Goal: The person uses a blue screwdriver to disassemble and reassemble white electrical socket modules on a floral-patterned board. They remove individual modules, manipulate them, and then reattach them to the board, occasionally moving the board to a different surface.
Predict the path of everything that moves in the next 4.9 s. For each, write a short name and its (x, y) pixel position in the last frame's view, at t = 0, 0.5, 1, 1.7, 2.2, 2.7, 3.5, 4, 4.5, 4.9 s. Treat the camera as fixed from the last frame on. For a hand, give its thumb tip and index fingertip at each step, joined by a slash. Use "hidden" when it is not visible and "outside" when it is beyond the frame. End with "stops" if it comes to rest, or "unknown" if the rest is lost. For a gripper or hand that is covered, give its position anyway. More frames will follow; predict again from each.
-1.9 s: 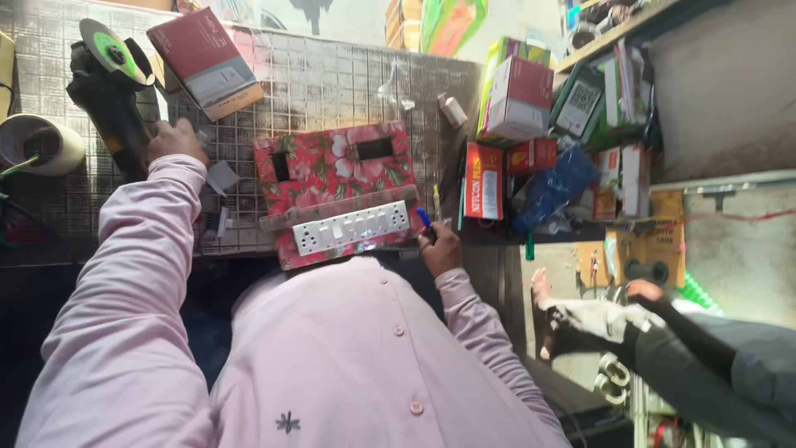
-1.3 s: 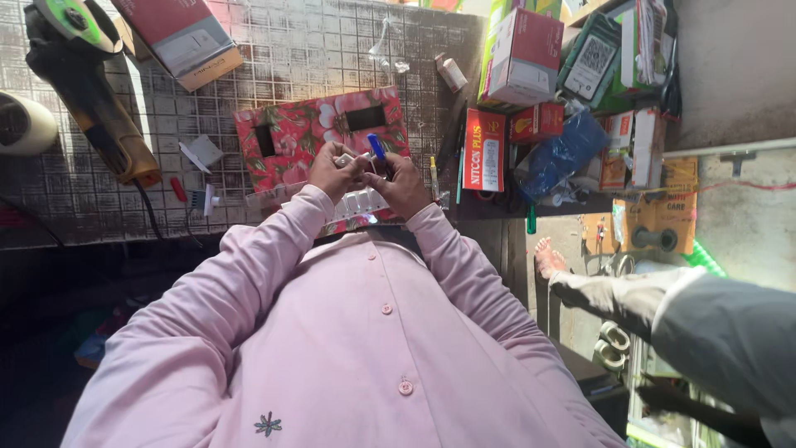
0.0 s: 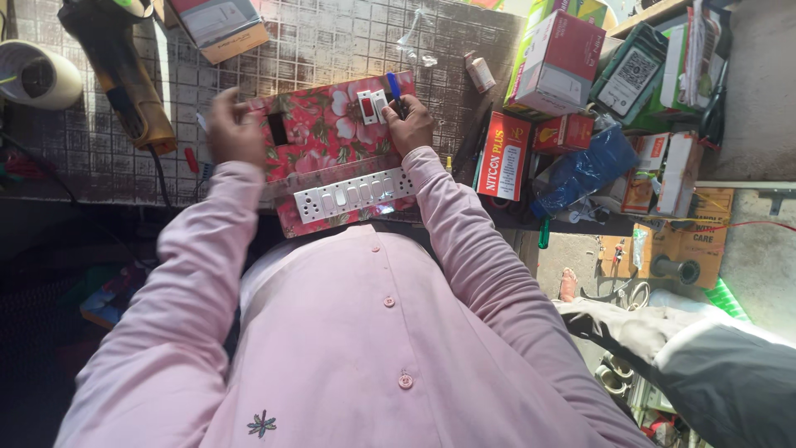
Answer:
red floral switchboard: (336, 156) (337, 154) (337, 154) (338, 159) (336, 159) (337, 160) (348, 149) (346, 118) (337, 120) (337, 120)
blue-capped pen-like screwdriver: (397, 97) (400, 100) (381, 152) (435, 79) (390, 96) (404, 99) (435, 159) (406, 179) (482, 189) (431, 183)
white module with red indicator: (367, 107) (363, 112) (363, 112) (363, 113) (363, 113) (363, 114) (393, 131) stops
white fuse module: (379, 105) (378, 107) (373, 111) (418, 85) (374, 111) (375, 110) (407, 137) stops
white switch module: hidden (210, 176) (322, 168) (389, 110) (388, 108) (386, 105) (418, 140) (418, 140) (418, 140) (405, 162)
left hand: (253, 110)/(235, 90) (222, 187)/(197, 173) (334, 180)/(313, 161) (395, 94)/(401, 88) (375, 136)/(363, 92) (371, 138)/(358, 93) (348, 110)/(321, 72) (377, 84)/(377, 46) (363, 145)/(360, 112) (364, 166)/(371, 120)
right hand: (381, 102)/(389, 100) (385, 102)/(394, 108) (369, 169)/(369, 162) (410, 90)/(424, 100) (378, 110)/(397, 88) (385, 117)/(398, 91) (419, 173)/(443, 143) (391, 193)/(431, 163) (476, 167)/(466, 161) (409, 174)/(424, 158)

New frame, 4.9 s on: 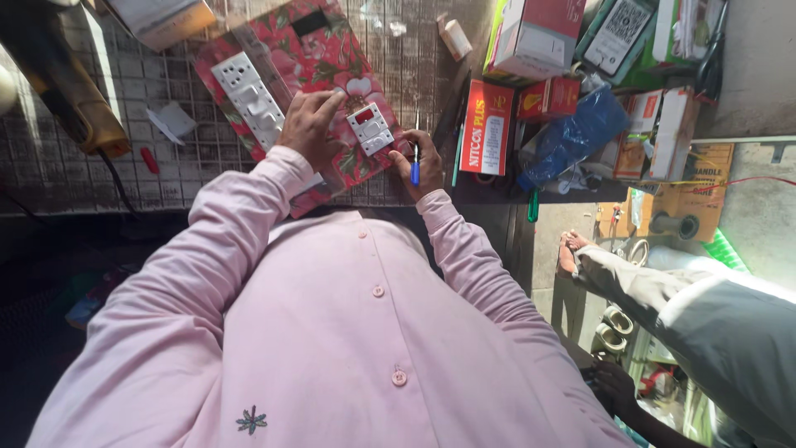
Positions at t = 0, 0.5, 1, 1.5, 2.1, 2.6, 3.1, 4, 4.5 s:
blue-capped pen-like screwdriver: (415, 159) (401, 150) stops
left hand: (340, 146)/(342, 94) (356, 158)/(371, 113) (357, 156)/(363, 98) (353, 141)/(362, 112) (354, 146)/(362, 112) (353, 149)/(362, 112) (354, 144)/(362, 112) (360, 153)/(363, 111) (362, 155)/(368, 119)
right hand: (391, 151)/(406, 132) (381, 157)/(392, 134) stops

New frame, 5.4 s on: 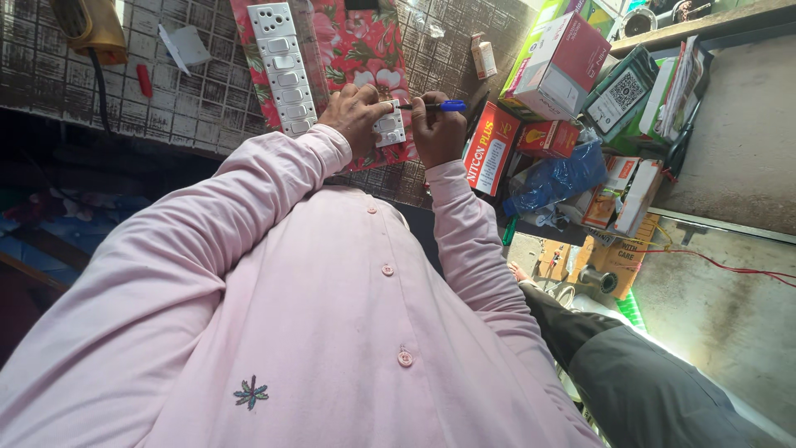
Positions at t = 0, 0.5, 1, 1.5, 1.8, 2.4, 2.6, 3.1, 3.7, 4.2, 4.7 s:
blue-capped pen-like screwdriver: (433, 106) (421, 105) (431, 101) (430, 114) (428, 117) (437, 133) (435, 135) (428, 138) (415, 128) (399, 130) (394, 167)
right hand: (416, 100)/(420, 102) (403, 101)/(408, 102) (414, 96)/(418, 99) (414, 110)/(418, 112) (409, 114)/(413, 116) (421, 128)/(424, 130) (417, 130)/(420, 130) (411, 130)/(414, 132) (391, 123)/(394, 122) (382, 126)/(387, 123) (389, 150)/(404, 133)

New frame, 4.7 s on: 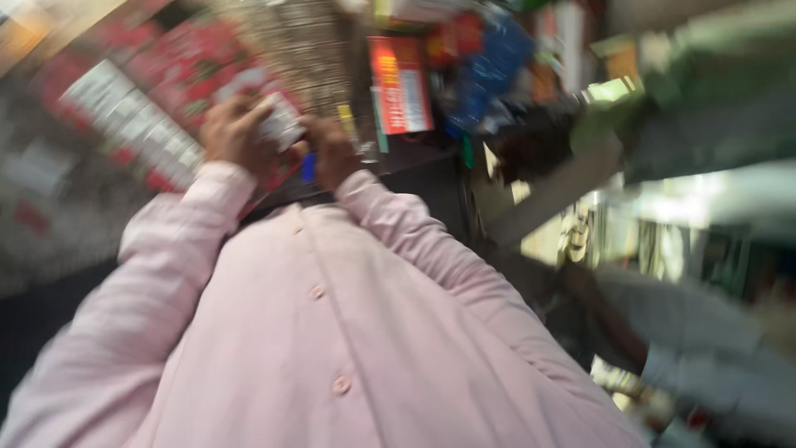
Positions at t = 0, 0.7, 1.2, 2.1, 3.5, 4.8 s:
blue-capped pen-like screwdriver: (308, 152) (293, 125) (290, 152) (302, 126) (302, 98) (267, 101)
white module with red indicator: (274, 107) (257, 114) (269, 112) (262, 105) (256, 108) hidden
white fuse module: (282, 122) (264, 126) (275, 126) (279, 117) hidden hidden
white switch module: (290, 134) (271, 138) (280, 139) (296, 131) (293, 131) hidden
left hand: (270, 144)/(271, 110) (244, 144)/(243, 113) (255, 118)/(253, 106) (277, 132)/(274, 101) (275, 134)/(241, 64) (274, 119)/(238, 57)
right hand: (293, 139)/(296, 113) (277, 137)/(275, 105) (285, 140)/(282, 111) (282, 126)/(289, 125) (281, 99)/(286, 97) (247, 104)/(255, 101)

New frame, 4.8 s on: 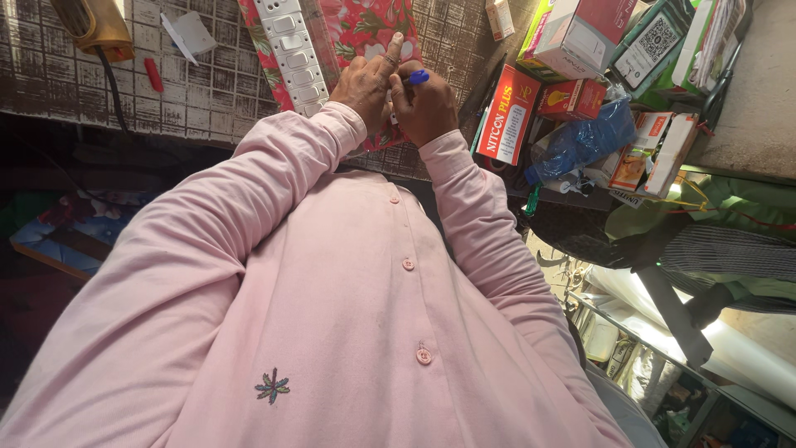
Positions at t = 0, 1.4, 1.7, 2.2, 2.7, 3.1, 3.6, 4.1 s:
red floral switchboard: (330, 50) (330, 50) (330, 50) (330, 50) (330, 50) (330, 50) (338, 56) (345, 73)
blue-capped pen-like screwdriver: (409, 81) (419, 113) (423, 113) (448, 100) (481, 108) (481, 111) (448, 129) (459, 49)
white module with red indicator: hidden (360, 51) (394, 79) (415, 68) (468, 55) (454, 48) stops
white fuse module: hidden (400, 102) (403, 111) (426, 89) (497, 58) (440, 82) stops
white switch module: hidden (400, 115) (402, 121) (416, 105) (439, 89) (456, 76) stops
left hand: (391, 97)/(396, 32) (369, 66)/(363, 52) (404, 98)/(391, 80) (413, 88)/(404, 76) (475, 71)/(461, 59) (451, 58)/(450, 14) outside (269, 99)/(227, 64)
right hand: (391, 76)/(398, 76) (394, 125)/(415, 106) (399, 118)/(418, 107) (430, 98)/(442, 97) (481, 81)/(491, 77) (466, 106)/(475, 98) (431, 122)/(446, 114) (443, 34)/(457, 31)

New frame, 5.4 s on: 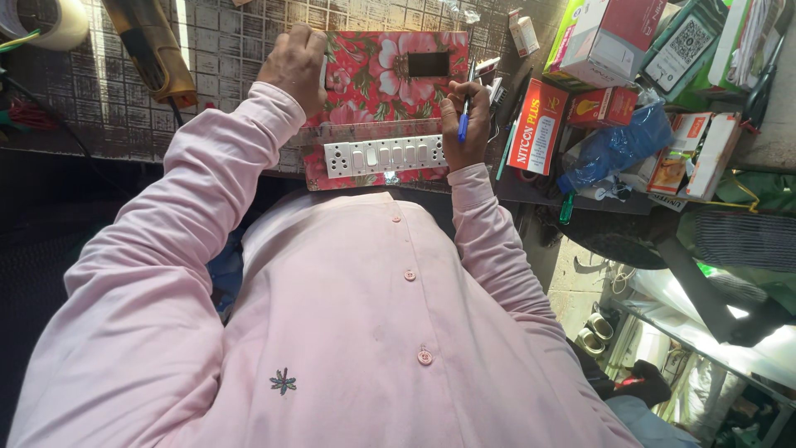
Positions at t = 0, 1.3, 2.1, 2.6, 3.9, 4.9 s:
blue-capped pen-like screwdriver: (468, 102) (368, 69) (383, 59) (403, 77) (349, 68) (341, 69)
white circuit breaker with blue lever: (323, 72) (320, 70) (323, 76) (297, 65) (320, 67) (315, 72)
left hand: (318, 80)/(318, 45) (322, 85)/(312, 39) (317, 81)/(341, 78) (299, 86)/(311, 62) (310, 50)/(314, 76) (320, 101)/(302, 53)
right hand: (446, 102)/(459, 92) (355, 77)/(359, 60) (364, 65)/(369, 52) (384, 78)/(390, 70) (319, 78)/(340, 60) (328, 82)/(333, 61)

